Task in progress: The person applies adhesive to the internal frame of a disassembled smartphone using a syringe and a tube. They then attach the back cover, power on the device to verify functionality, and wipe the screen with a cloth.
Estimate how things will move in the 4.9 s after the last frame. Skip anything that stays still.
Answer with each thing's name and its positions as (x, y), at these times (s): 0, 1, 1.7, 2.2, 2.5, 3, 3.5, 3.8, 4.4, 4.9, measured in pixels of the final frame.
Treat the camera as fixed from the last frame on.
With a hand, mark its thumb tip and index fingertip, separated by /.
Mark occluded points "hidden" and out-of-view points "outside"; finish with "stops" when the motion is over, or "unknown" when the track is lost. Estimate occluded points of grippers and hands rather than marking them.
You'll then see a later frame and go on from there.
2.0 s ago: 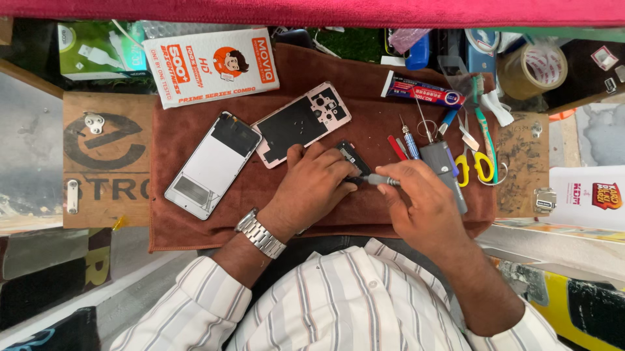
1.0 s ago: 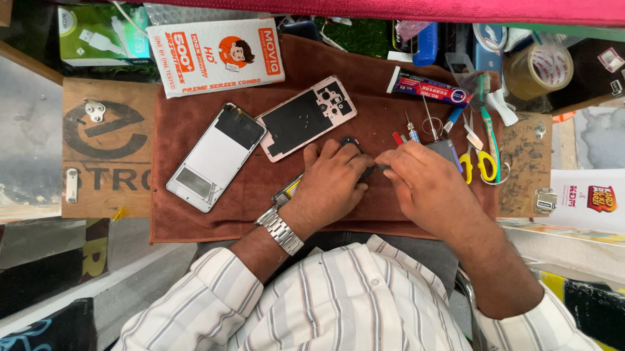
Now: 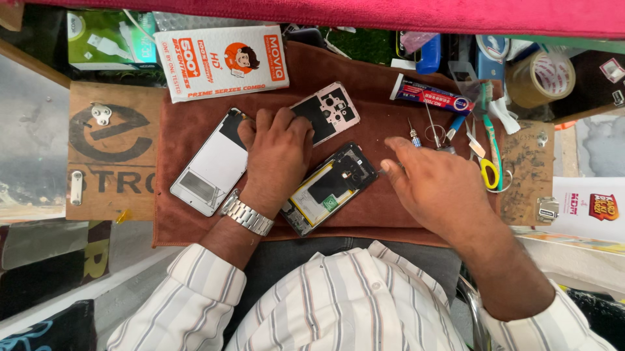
grey precision screwdriver: (385, 171) (396, 163) (391, 156) (383, 156) (381, 156) (377, 155) (385, 153) (384, 153) stops
opened black phone body: (328, 189) (344, 189) (344, 189) (353, 175) (354, 174) (327, 191) (327, 191) (327, 191) (334, 190) (336, 189)
left hand: (310, 132)/(306, 128) (353, 164)/(351, 160) (358, 174)/(355, 159) (363, 188)/(361, 155) (364, 182)/(360, 153) (300, 133)/(304, 115) (308, 134)/(309, 129) (309, 146)/(314, 134) (326, 164)/(336, 152) (336, 174)/(342, 146)
right hand: (388, 166)/(391, 143) (397, 164)/(398, 144) (391, 164)/(387, 142) (389, 164)/(376, 145) (388, 169)/(366, 152) (384, 165)/(374, 130) (376, 157)/(376, 126) (376, 157)/(371, 122) (370, 150)/(371, 126) (374, 150)/(377, 130)

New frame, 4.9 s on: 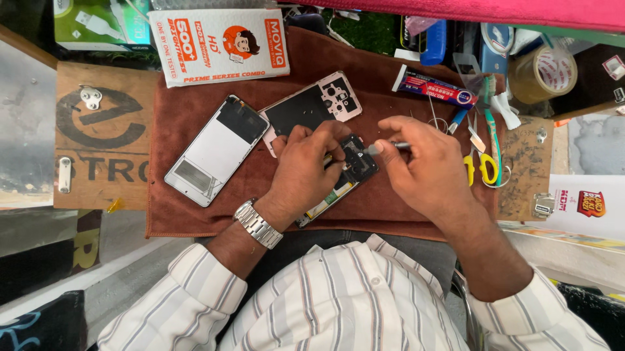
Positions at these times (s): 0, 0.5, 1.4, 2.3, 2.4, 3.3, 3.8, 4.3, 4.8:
grey precision screwdriver: (385, 147) (383, 156) (384, 159) (381, 170) (380, 170) (375, 171) (373, 170) (375, 167) (386, 148)
opened black phone body: (340, 182) (341, 184) (343, 184) (330, 166) (329, 166) (325, 182) (325, 182) (325, 182) (331, 186)
left hand: (338, 167)/(346, 139) (344, 170)/(349, 136) (344, 170)/(354, 140) (359, 185)/(374, 153) (360, 185)/(374, 153) (309, 117)/(311, 115) (325, 116)/(310, 111) (330, 134)/(326, 131) (347, 163)/(343, 156)
right hand: (380, 143)/(384, 123) (379, 152)/(382, 133) (386, 168)/(380, 147) (389, 179)/(380, 163) (388, 178)/(378, 163) (385, 177)/(373, 150) (381, 181)/(365, 143) (378, 176)/(369, 139) (389, 147)/(390, 125)

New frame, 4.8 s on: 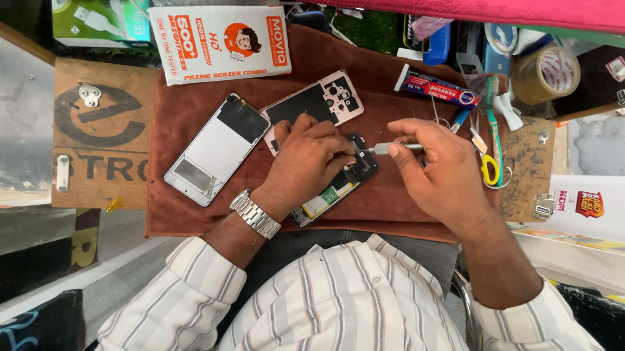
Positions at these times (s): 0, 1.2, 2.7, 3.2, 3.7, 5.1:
grey precision screwdriver: (391, 148) hidden hidden (366, 141) (383, 146) hidden
left hand: (350, 163)/(348, 156) (347, 164)/(345, 143) (338, 139)/(325, 134) (342, 154)/(342, 148) (347, 160)/(347, 153) (346, 181)/(346, 168)
right hand: (393, 148)/(394, 125) (363, 150)/(356, 123) (358, 134)/(365, 95) (368, 133)/(369, 105) (385, 149)/(381, 121) (372, 171)/(358, 128)

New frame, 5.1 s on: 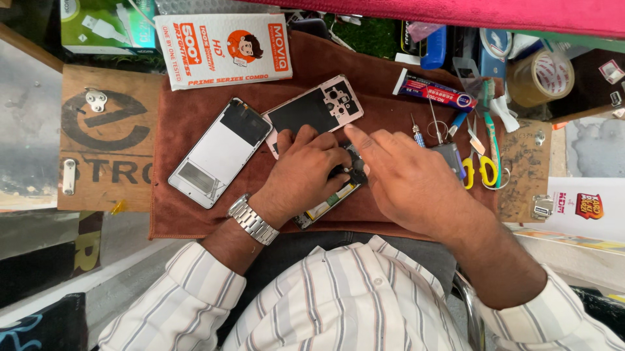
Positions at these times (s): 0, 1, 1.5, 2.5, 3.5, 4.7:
opened black phone body: (336, 189) (338, 188) (340, 187) (345, 187) (356, 172) (356, 172)
red and blue adhesive tube: (435, 92) (435, 92) (435, 92) (543, 126) (490, 218) (486, 220)
small black tube cap: hidden hidden hidden (465, 119) (399, 214) (312, 157)
left hand: (344, 183)/(343, 170) (345, 181)/(343, 170) (348, 182)/(344, 172) (356, 181)/(354, 176) (398, 223)/(388, 217) (401, 206)/(393, 201)
right hand: (369, 172)/(355, 130) (361, 157)/(357, 129) (396, 143)/(408, 137) (506, 124)/(534, 112) (441, 220)/(429, 192) (452, 204)/(416, 195)

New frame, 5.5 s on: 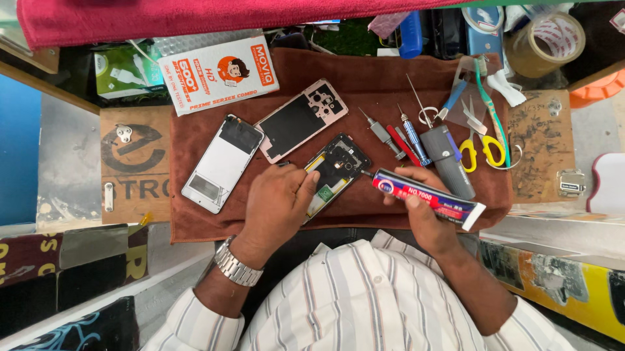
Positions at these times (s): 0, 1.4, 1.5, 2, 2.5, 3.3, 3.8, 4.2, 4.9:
red and blue adhesive tube: (428, 199) (407, 153) (407, 153) (411, 157) (416, 167) (424, 181) (429, 185) (426, 189) (422, 190)
left hand: (317, 175)/(302, 193) (312, 213)/(313, 167) stops
right hand: (410, 195)/(400, 171) (391, 144)/(382, 131) (390, 143)/(381, 131) (396, 146)/(385, 136) (400, 155)/(388, 144) (406, 170)/(396, 158) (416, 173)/(399, 163) (410, 178)/(398, 162) (405, 182)/(393, 168)

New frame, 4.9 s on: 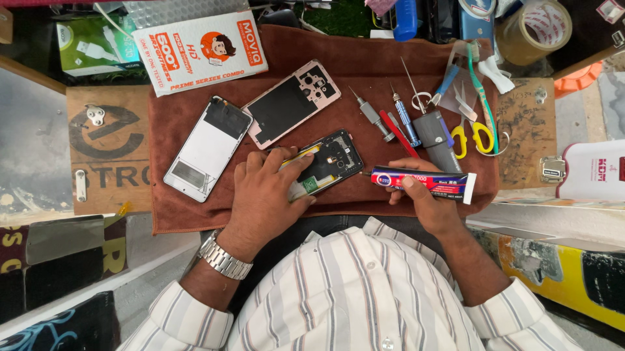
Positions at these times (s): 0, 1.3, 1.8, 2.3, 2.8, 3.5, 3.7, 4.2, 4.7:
red and blue adhesive tube: (423, 182) (480, 162) (398, 169) (391, 157) (387, 156) (381, 165) (380, 168) (377, 174) (374, 180)
left hand: (310, 202)/(307, 158) (325, 192)/(307, 150) (326, 207)/(309, 155) (303, 221)/(314, 158) (304, 218)/(314, 157) (305, 220)/(315, 157) (305, 220)/(316, 156) (307, 221)/(316, 156) (311, 223)/(316, 155)
right hand: (404, 174)/(391, 159) (533, 174)/(511, 125) (392, 187)/(396, 147) (394, 172)/(395, 140) (395, 172)/(393, 140) (393, 180)/(388, 149) (392, 183)/(387, 153) (389, 189)/(384, 159) (386, 197)/(380, 165)

